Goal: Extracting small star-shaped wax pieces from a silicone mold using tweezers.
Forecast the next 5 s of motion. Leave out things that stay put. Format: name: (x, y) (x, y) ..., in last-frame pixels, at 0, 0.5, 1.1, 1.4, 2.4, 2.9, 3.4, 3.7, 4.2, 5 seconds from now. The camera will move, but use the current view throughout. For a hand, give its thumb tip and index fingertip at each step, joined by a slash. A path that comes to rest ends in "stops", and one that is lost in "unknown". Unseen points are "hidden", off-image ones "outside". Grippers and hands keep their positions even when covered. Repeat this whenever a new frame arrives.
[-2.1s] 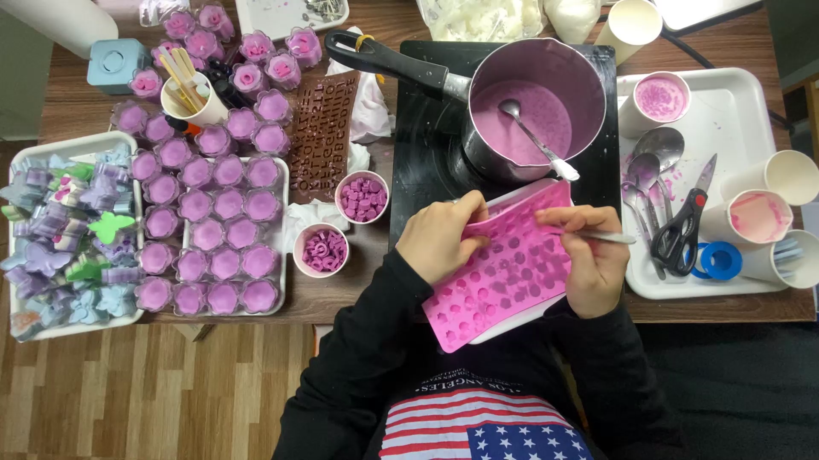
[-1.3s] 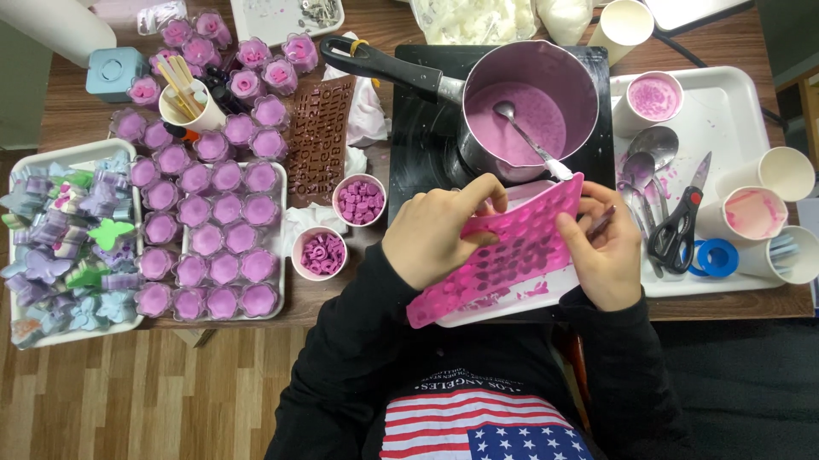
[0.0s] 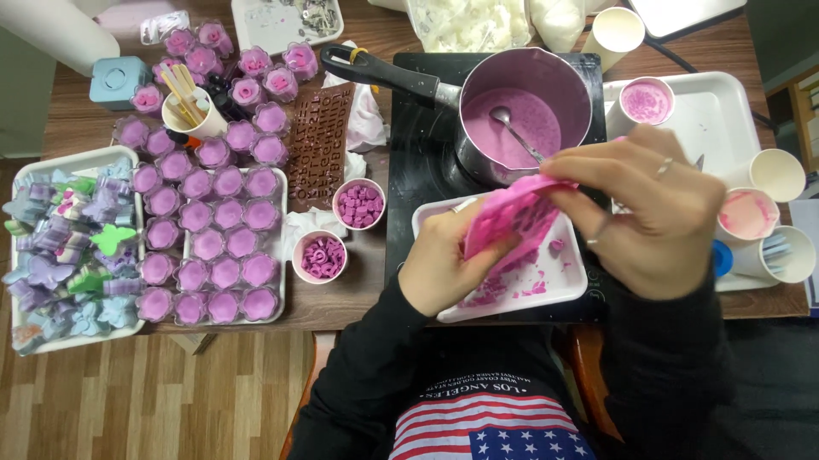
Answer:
pink silicone mold: (514, 224) (489, 192) (483, 199) (502, 211) (496, 261) (488, 239) (491, 235) (499, 230) (510, 233) (519, 230)
metal tweezers: hidden hidden (649, 216) (646, 209) (522, 224) (556, 224) (588, 225) (599, 248) (622, 296) (634, 263)
small white tray with wax scraps: (500, 258) (500, 258) (500, 258) (500, 258) (516, 272) (493, 261) stops
left hand: (515, 242)/(517, 195) (482, 237)/(484, 218) (482, 279)/(474, 227) (429, 261)/(433, 214) (457, 238)/(458, 222) (427, 209)/(428, 197) (422, 231)/(432, 205) (437, 237)/(437, 219) (440, 252)/(429, 236) (436, 239)/(439, 222)
right hand: (539, 186)/(550, 167) (567, 201)/(579, 166) (558, 194)/(566, 166) (564, 200)/(553, 173) (502, 215)/(500, 198) (558, 232)/(567, 212) (540, 225)/(569, 188) (558, 227)/(573, 222) (567, 261)/(598, 241) (585, 242)/(587, 230)

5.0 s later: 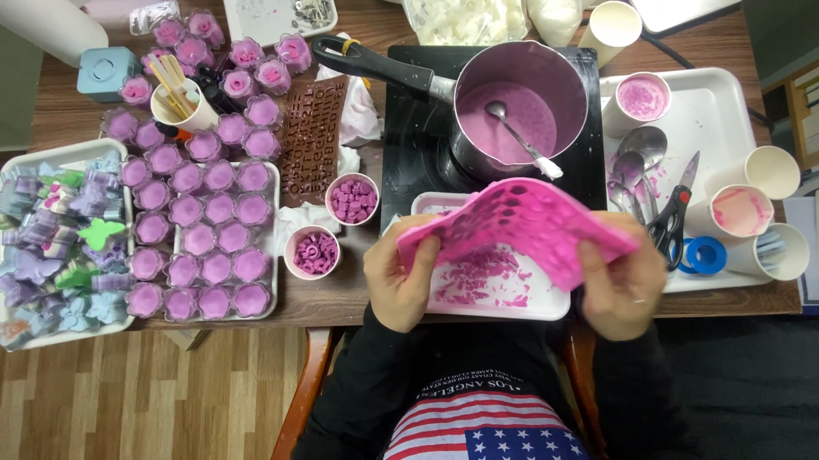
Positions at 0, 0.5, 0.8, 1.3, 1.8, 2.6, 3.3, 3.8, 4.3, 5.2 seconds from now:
pink silicone mold: (518, 227) (520, 253) (526, 249) (532, 245) (510, 246) (513, 246) (512, 246) (504, 239) stops
metal tweezers: (634, 261) (640, 245) (641, 241) hidden hidden (496, 264) (502, 262) (546, 255) (571, 233) (555, 241)
small purple wax piece: hidden hidden hidden hidden hidden hidden (461, 221) (485, 234) (481, 244) (492, 247)
left hand: (434, 236)/(437, 220) (440, 219)/(446, 211) (446, 230)/(440, 192) (460, 230)/(444, 196) (444, 216)/(446, 207) (449, 219)/(449, 209) (450, 220)/(436, 209) (474, 240)/(472, 219) (481, 256)/(476, 232) (484, 262)/(483, 240)
right hand: (585, 240)/(587, 228) (587, 235)/(591, 210) (591, 232)/(601, 209) (597, 228)/(611, 208) (565, 226)/(587, 202) (466, 239)/(466, 214) (470, 232)/(472, 215) (494, 247)/(495, 235) (548, 235)/(534, 218) (540, 244)/(537, 233)

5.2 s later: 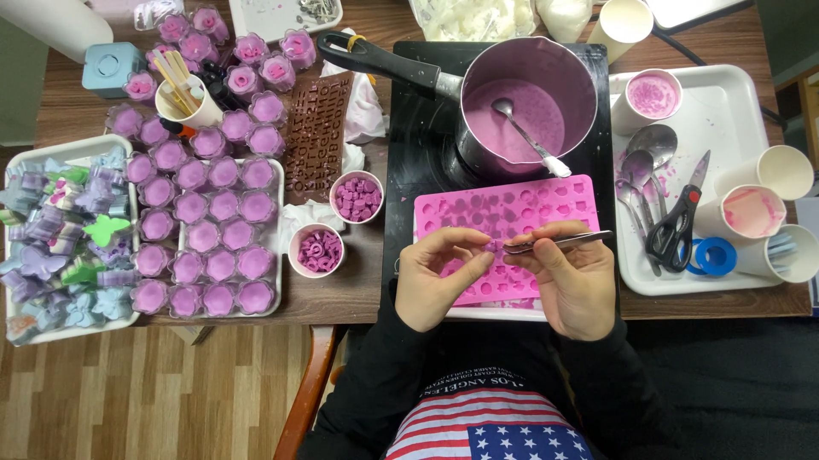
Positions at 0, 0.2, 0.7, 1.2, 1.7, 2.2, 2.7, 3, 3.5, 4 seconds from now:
left hand: (487, 262)/(486, 240) (487, 262)/(486, 240) (489, 264)/(489, 240) (488, 264)/(490, 241) (494, 265)/(496, 242) (493, 262)/(493, 240) (486, 255)/(493, 234) (491, 259)/(479, 217) (487, 262)/(488, 242) (484, 255)/(492, 229)

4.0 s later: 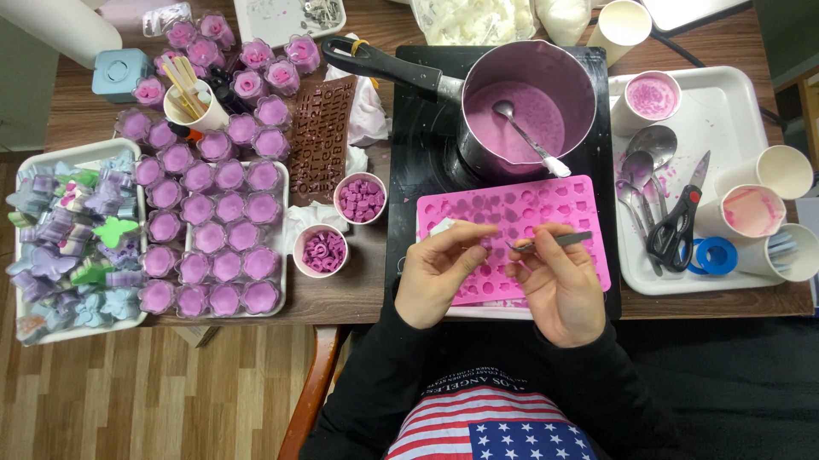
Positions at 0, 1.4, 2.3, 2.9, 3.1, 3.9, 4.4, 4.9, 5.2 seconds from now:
metal tweezers: (553, 241) (551, 242) (564, 239) (542, 244) (538, 240) (517, 250) (502, 256) (516, 249) (523, 245)
small purple wax piece: hidden hidden hidden hidden hidden hidden (462, 224) (487, 232) (484, 236)
left hand: (485, 255)/(494, 230) (476, 262)/(479, 233) (359, 206)/(348, 185) (438, 231)/(417, 211) (435, 228)/(422, 215) (446, 224)/(438, 219) (452, 225)/(444, 223) (440, 223)/(417, 197) (479, 249)/(478, 222)
right hand: (548, 238)/(543, 231) (537, 241)/(536, 233) (551, 239)/(551, 229) (511, 246)/(510, 232) (519, 241)/(512, 229) (467, 244)/(470, 217) (471, 243)/(475, 219) (485, 239)/(492, 234) (490, 246)/(490, 237)

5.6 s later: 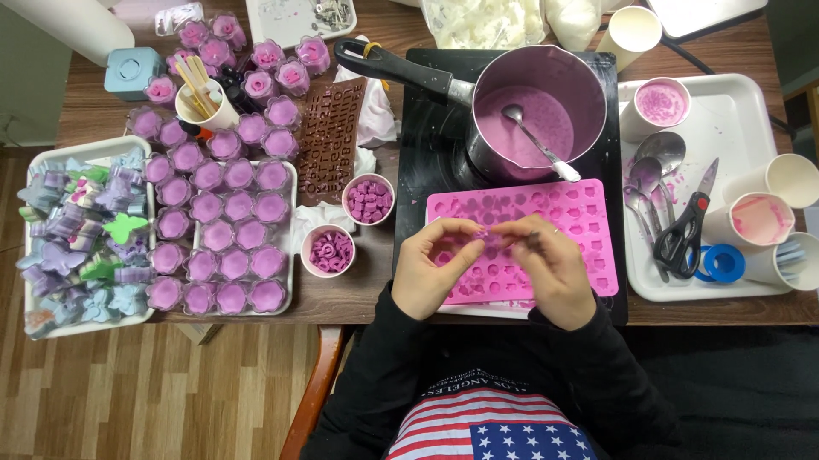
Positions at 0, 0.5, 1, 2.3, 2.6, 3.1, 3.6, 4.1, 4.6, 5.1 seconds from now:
metal tweezers: (530, 239) (560, 225) (546, 232) (545, 234) (543, 235) (555, 233) (549, 237) (547, 238) (549, 236) (539, 236)
right hand: (517, 247)/(498, 232) (570, 221)/(544, 214) (551, 228)/(538, 222) (556, 227)/(540, 224) (553, 228)/(538, 225) (560, 228)/(550, 222) (555, 233)/(543, 227) (554, 233)/(542, 229) (557, 230)/(544, 226) (552, 228)/(535, 226)

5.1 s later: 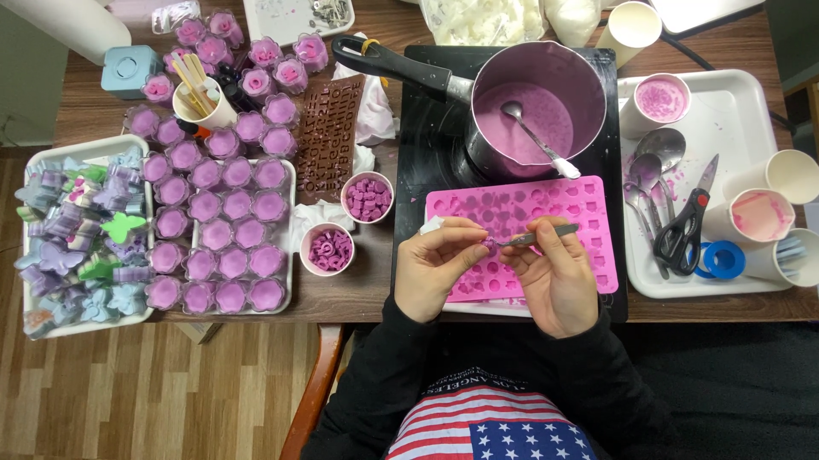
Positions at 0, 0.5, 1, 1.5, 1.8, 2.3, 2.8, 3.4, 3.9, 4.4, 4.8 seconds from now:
metal tweezers: (539, 235) (546, 236) (545, 234) (554, 235) (556, 235) (552, 237) (546, 239) (532, 238) (543, 236) stops
left hand: (484, 254)/(484, 236) (483, 253)/(481, 233) (485, 257)/(484, 229) (480, 250)/(473, 233) (477, 246)/(476, 223) (477, 245)/(476, 228) (477, 248)/(478, 232) (479, 251)/(481, 233) (477, 252)/(479, 233) (479, 256)/(483, 236) (476, 250)/(473, 218)
right hand: (551, 227)/(535, 225) (556, 230)/(543, 226) (554, 226)/(539, 224) (566, 227)/(553, 224) (567, 228)/(553, 223) (559, 232)/(549, 227) (556, 232)/(541, 227) (544, 229)/(530, 228) (555, 230)/(540, 226) (544, 228)/(529, 226) (553, 225)/(536, 224)

